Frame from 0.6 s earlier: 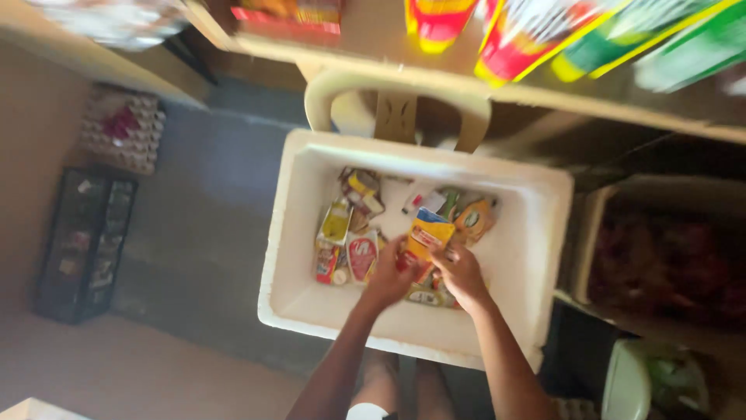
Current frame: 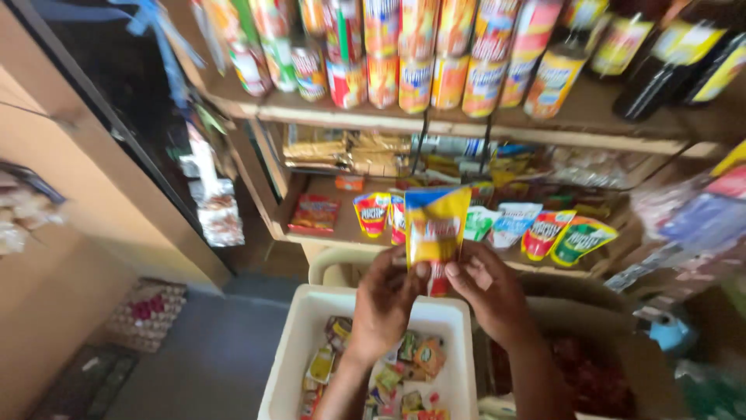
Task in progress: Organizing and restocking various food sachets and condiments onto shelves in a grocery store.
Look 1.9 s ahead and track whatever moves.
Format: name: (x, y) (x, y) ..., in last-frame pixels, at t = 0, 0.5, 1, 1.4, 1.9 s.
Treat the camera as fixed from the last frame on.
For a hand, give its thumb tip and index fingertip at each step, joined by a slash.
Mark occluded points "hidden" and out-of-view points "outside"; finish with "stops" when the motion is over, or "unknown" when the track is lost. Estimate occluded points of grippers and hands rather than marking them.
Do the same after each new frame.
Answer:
yellow Mang Tomas sauce pouch: (436, 237) (502, 123) outside outside (263, 206)
left hand: (425, 271)/(415, 246) (446, 204)/(408, 124) (139, 48)/outside (103, 98)/(181, 14) (200, 224)/(249, 169)
right hand: (458, 266)/(451, 247) (490, 224)/(510, 153) (299, 207)/(289, 132) (218, 173)/(257, 90) (283, 231)/(302, 170)

